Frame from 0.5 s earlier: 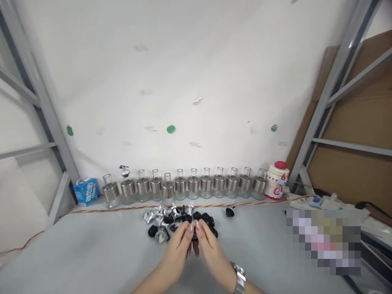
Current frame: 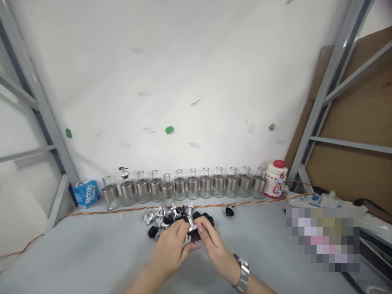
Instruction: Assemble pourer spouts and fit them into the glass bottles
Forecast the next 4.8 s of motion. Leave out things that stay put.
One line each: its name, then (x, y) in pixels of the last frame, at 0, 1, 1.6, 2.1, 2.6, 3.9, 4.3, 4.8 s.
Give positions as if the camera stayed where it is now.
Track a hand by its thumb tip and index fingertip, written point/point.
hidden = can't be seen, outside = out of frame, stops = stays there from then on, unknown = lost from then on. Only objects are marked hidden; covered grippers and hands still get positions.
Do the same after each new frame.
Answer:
silver pourer spout: (192, 225) (192, 227) (191, 225) (189, 223) (198, 219) (189, 230) (189, 229) (191, 224)
black rubber stopper: (195, 235) (194, 236) (193, 235) (189, 230) (198, 226) hidden hidden (194, 231)
left hand: (195, 241)/(192, 233) (197, 240)/(191, 237) (190, 231)/(190, 244) (182, 220)/(188, 233) (170, 217)/(172, 214) (182, 215)/(185, 213) (188, 220)/(190, 218) (193, 238)/(194, 214)
right hand: (199, 226)/(193, 231) (196, 228)/(194, 235) (194, 226)/(185, 236) (195, 220)/(189, 231) (200, 215)/(196, 219) (184, 235)/(185, 236) (185, 234)/(185, 238) (196, 220)/(191, 232)

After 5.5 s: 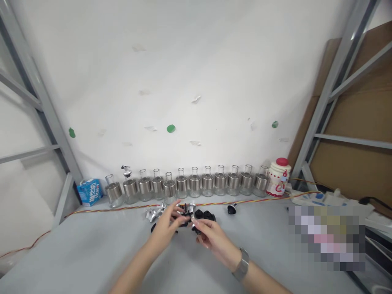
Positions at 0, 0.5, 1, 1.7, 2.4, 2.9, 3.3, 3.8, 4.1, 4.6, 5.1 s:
silver pourer spout: (194, 221) (196, 221) (197, 220) (196, 220) (191, 223) (189, 230) (191, 230) (186, 218) (187, 219) (190, 230) (190, 230)
small black flip lever: (183, 225) (183, 225) (183, 224) (189, 228) (195, 218) (197, 229) (200, 227) (203, 220) (203, 221) (200, 226) (199, 228)
left hand: (185, 217)/(183, 203) (172, 229)/(170, 226) (184, 225)/(184, 221) (187, 231)/(192, 231) (193, 221)/(190, 224) (200, 237)/(201, 233) (199, 229)/(197, 235) (195, 221)/(188, 215) (186, 212)/(189, 214) (189, 217)/(193, 226) (200, 233)/(197, 232)
right hand: (196, 220)/(192, 227) (197, 216)/(192, 226) (198, 215)/(198, 223) (198, 216)/(198, 224) (197, 222)/(195, 216) (198, 224)/(207, 231) (200, 217)/(204, 227) (207, 211)/(213, 222) (207, 212)/(212, 223) (205, 218)/(209, 227) (205, 221)/(207, 228)

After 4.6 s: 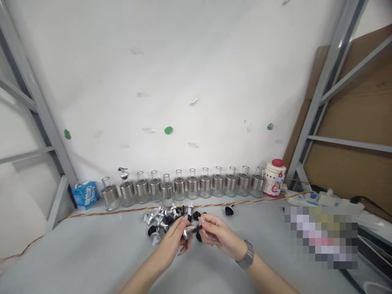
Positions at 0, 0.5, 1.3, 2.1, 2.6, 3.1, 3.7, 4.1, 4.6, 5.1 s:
silver pourer spout: (188, 232) (188, 232) (189, 233) (196, 233) (187, 237) (178, 230) (207, 212) (217, 208) hidden hidden
small black flip lever: (198, 228) (197, 230) (195, 230) (198, 232) (196, 226) (185, 220) (204, 210) (213, 205) hidden hidden
left hand: (187, 219)/(190, 228) (198, 235)/(195, 234) (193, 234)/(194, 236) (194, 227)/(191, 237) (190, 222)/(192, 231) (191, 224)/(178, 232) (184, 215)/(186, 210) (173, 215)/(175, 211) (162, 219)/(153, 231) (166, 218)/(167, 214)
right hand: (203, 220)/(207, 228) (203, 223)/(205, 230) (201, 222)/(204, 231) (199, 222)/(203, 228) (197, 225)/(193, 225) (201, 213)/(195, 219) (208, 207)/(207, 209) (218, 206)/(216, 203) (211, 226)/(201, 220) (205, 222)/(203, 217)

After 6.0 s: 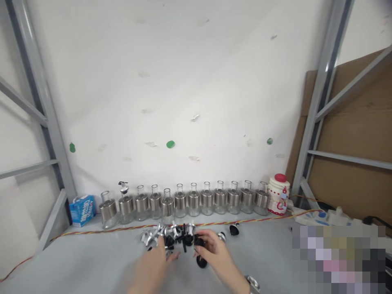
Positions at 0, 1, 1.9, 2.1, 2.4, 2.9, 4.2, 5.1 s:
black rubber stopper: (199, 243) (198, 243) (194, 248) (193, 250) (192, 249) (192, 252) (186, 240) (182, 237)
right hand: (196, 245)/(197, 236) (201, 248)/(195, 240) (202, 259)/(192, 250) (200, 260)/(194, 247) (200, 260)/(195, 251) (199, 262)/(193, 252) (195, 258)/(197, 239) (194, 261)/(195, 255)

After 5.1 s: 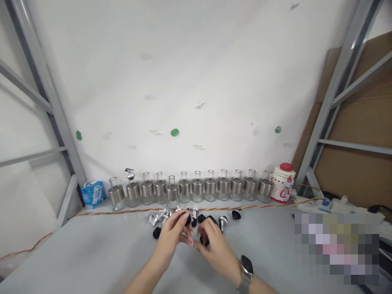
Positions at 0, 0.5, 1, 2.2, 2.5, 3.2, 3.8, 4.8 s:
silver pourer spout: hidden hidden (196, 228) (200, 236) (197, 234) (198, 229) (206, 228) (205, 228)
black rubber stopper: (187, 219) (182, 216) (197, 232) (202, 232) (197, 228) (203, 238) (207, 236) hidden
left hand: (187, 214)/(191, 214) (184, 212)/(189, 212) (193, 224)/(199, 225) (192, 224)/(197, 224) (193, 224)/(195, 225) (197, 232)/(197, 218) (175, 238)/(176, 232) unknown
right hand: (198, 241)/(198, 236) (197, 238)/(199, 237) (202, 226)/(198, 240) (201, 217)/(203, 249) (202, 218)/(201, 250) (203, 218)/(194, 239) (206, 216)/(200, 225) (200, 236)/(198, 225)

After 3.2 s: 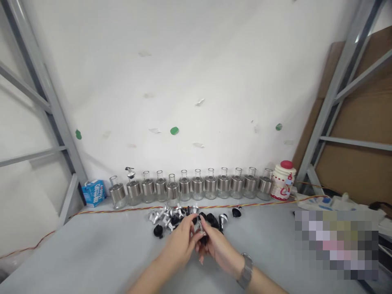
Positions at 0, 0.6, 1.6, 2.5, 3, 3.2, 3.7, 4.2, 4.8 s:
silver pourer spout: (198, 227) (206, 226) (206, 226) (205, 226) (196, 233) stops
left hand: (197, 230)/(197, 216) (175, 236)/(177, 229) unknown
right hand: (203, 216)/(194, 237) (206, 214)/(200, 223) (200, 233)/(198, 223) (198, 232)/(197, 223) (191, 242)/(190, 237) stops

